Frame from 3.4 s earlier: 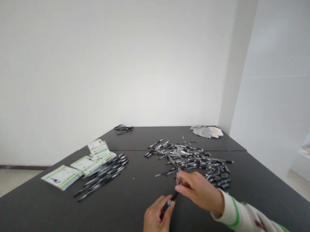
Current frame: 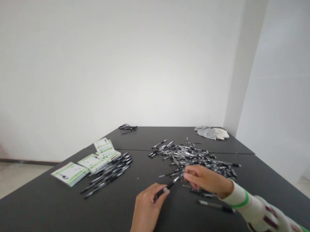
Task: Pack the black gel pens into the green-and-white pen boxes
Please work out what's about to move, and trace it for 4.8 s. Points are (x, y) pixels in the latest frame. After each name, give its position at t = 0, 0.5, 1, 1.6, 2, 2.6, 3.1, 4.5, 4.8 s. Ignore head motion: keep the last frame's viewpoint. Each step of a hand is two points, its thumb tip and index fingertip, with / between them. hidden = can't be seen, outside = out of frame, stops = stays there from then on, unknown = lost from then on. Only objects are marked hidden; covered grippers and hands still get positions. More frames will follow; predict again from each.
black pen barrel with clear end: (160, 193) (138, 176) (131, 176) (125, 175) (136, 183) (152, 198) (155, 202) (96, 175) (108, 168)
black gel pen: (166, 189) (141, 178) (137, 176) (133, 174) (143, 180) (156, 191) (157, 194) (116, 178) (120, 178)
clear pen cap with black clip: hidden hidden hidden (185, 182) (183, 183) (174, 189) (175, 193) (132, 167) (132, 170)
left hand: (168, 190)/(169, 191) (147, 177)/(145, 181) (139, 176)/(139, 177) (135, 174)/(133, 173) (146, 182)/(145, 180) (156, 195)/(159, 195) (158, 196)/(161, 199) (100, 174)/(101, 170) (109, 173)/(116, 171)
right hand: (183, 181)/(184, 186) (152, 170)/(154, 173) (175, 174)/(171, 168) (195, 167)/(190, 161) (186, 184)/(182, 182) (175, 188)/(174, 189) (172, 191)/(173, 192) (132, 170)/(130, 168) (170, 166)/(168, 164)

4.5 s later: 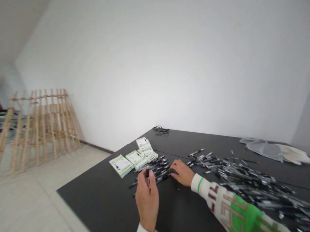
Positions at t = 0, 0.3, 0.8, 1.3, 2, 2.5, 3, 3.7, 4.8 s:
black pen barrel with clear end: (147, 174) (156, 169) (160, 169) (162, 170) (188, 185) (212, 211) (211, 208) (201, 200) (201, 203)
black gel pen: hidden hidden hidden (234, 170) (232, 197) (224, 206) (216, 205) (208, 196) (207, 198)
thin pen ink refill: (216, 195) (216, 195) (216, 195) (216, 195) (216, 195) (216, 195) (217, 196) (222, 208) (249, 189)
left hand: (151, 174)/(150, 170) (158, 175)/(162, 174) (164, 175)/(166, 175) (166, 175)/(166, 175) (199, 189)/(195, 177) (212, 212)/(218, 210) (221, 212)/(218, 216) (212, 204)/(209, 199) (211, 203)/(210, 198)
right hand: (173, 176)/(171, 173) (217, 184)/(213, 180) (235, 175)/(231, 171) (231, 167)/(232, 169) (226, 193)/(222, 205) (243, 207)/(246, 214) (233, 200)/(228, 198) (237, 193)/(234, 192) (245, 179)/(239, 183)

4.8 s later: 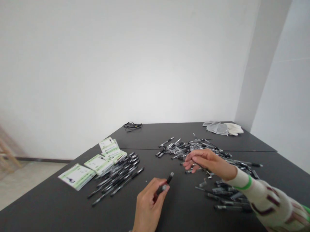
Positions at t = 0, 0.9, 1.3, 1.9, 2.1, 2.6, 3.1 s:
black pen barrel with clear end: (159, 191) (163, 197) (162, 195) (165, 195) (163, 194) (154, 188) (150, 184)
black gel pen: (165, 185) (169, 189) (169, 188) (174, 189) (173, 189) (163, 183) (157, 180)
thin pen ink refill: (200, 166) (189, 165) (190, 165) (179, 177) (174, 175) hidden hidden
left hand: (168, 188)/(168, 184) (169, 193)/(172, 191) (170, 191)/(172, 191) (175, 193)/(177, 192) (175, 192)/(175, 191) (165, 184)/(164, 180) (159, 181)/(157, 177)
right hand: (191, 160)/(188, 165) (196, 160)/(188, 170) (197, 160)/(189, 169) (182, 180)/(176, 182) (183, 178)/(176, 173) (185, 158)/(180, 155) (189, 159)/(185, 158)

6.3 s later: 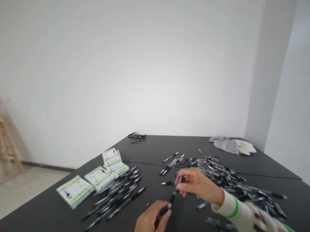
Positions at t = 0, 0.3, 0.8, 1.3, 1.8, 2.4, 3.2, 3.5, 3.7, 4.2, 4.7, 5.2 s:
black pen barrel with clear end: hidden hidden (153, 202) (160, 204) (164, 207) (173, 217) (171, 218) (175, 222) (174, 219) (174, 223) (175, 223) outside
black gel pen: (170, 203) (170, 202) (160, 201) (165, 202) (169, 205) (180, 213) (178, 214) (181, 218) (180, 216) (179, 218) (178, 217) (178, 222)
silver pen tip cone: hidden hidden hidden hidden (190, 185) (189, 201) (188, 202) (189, 205) (189, 207) (189, 208) (191, 204) (192, 215)
right hand: (176, 187)/(177, 187) (176, 186)/(176, 185) (190, 195)/(195, 193) (203, 197)/(195, 199) (200, 199)/(197, 199) (190, 208)/(190, 204) (185, 204)/(186, 208) (185, 205)/(195, 214) (187, 207)/(189, 211) (187, 203)/(197, 214) (185, 207)/(191, 213) (189, 210)/(200, 225)

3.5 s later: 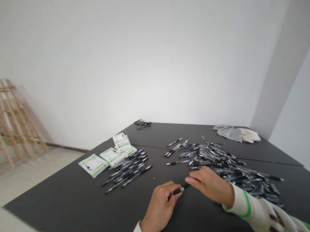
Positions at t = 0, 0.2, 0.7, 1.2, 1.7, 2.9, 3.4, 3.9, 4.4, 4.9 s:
black pen barrel with clear end: (177, 191) (176, 189) (176, 191) (177, 191) (182, 202) (166, 178) (167, 178) (142, 172) (146, 175) (151, 183)
black gel pen: (182, 188) (182, 187) (181, 188) (180, 187) (180, 191) hidden hidden hidden (146, 171) (152, 180)
clear pen cap with black clip: hidden hidden hidden hidden hidden hidden (191, 179) (191, 179) (190, 176) (184, 174)
silver pen tip cone: (190, 179) (190, 181) (190, 182) (191, 178) (192, 186) hidden hidden hidden (154, 168) (165, 175)
left hand: (180, 190)/(183, 198) (181, 190)/(183, 198) (178, 191)/(186, 192) (179, 192)/(185, 195) (174, 195)/(186, 191) (169, 183)/(169, 178) (166, 182)/(166, 178) (142, 175)/(142, 170) (142, 177)/(144, 175) (152, 184)/(155, 179)
right hand: (187, 179)/(195, 186) (188, 180)/(189, 183) (189, 177)/(196, 186) (186, 180)/(192, 185) (190, 183)/(199, 194) (174, 176)/(172, 173) (216, 173)/(208, 166) (228, 173)/(223, 173) (191, 181)/(188, 178) (181, 179)/(181, 176)

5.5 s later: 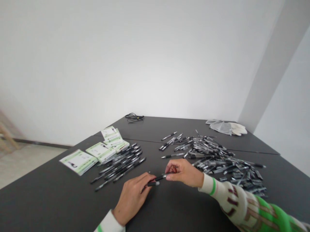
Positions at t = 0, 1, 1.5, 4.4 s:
black pen barrel with clear end: (152, 184) (150, 180) (124, 169) (166, 175)
black gel pen: (153, 180) (154, 175) (140, 168) (141, 166)
clear pen cap with black clip: (169, 174) (163, 172) (154, 161) (151, 155)
left hand: (148, 185)/(156, 180) (149, 182)/(158, 178) (134, 168)/(129, 162) (170, 179)/(170, 174)
right hand: (166, 180)/(168, 175) (157, 173)/(159, 175) (148, 168)/(147, 166) unknown

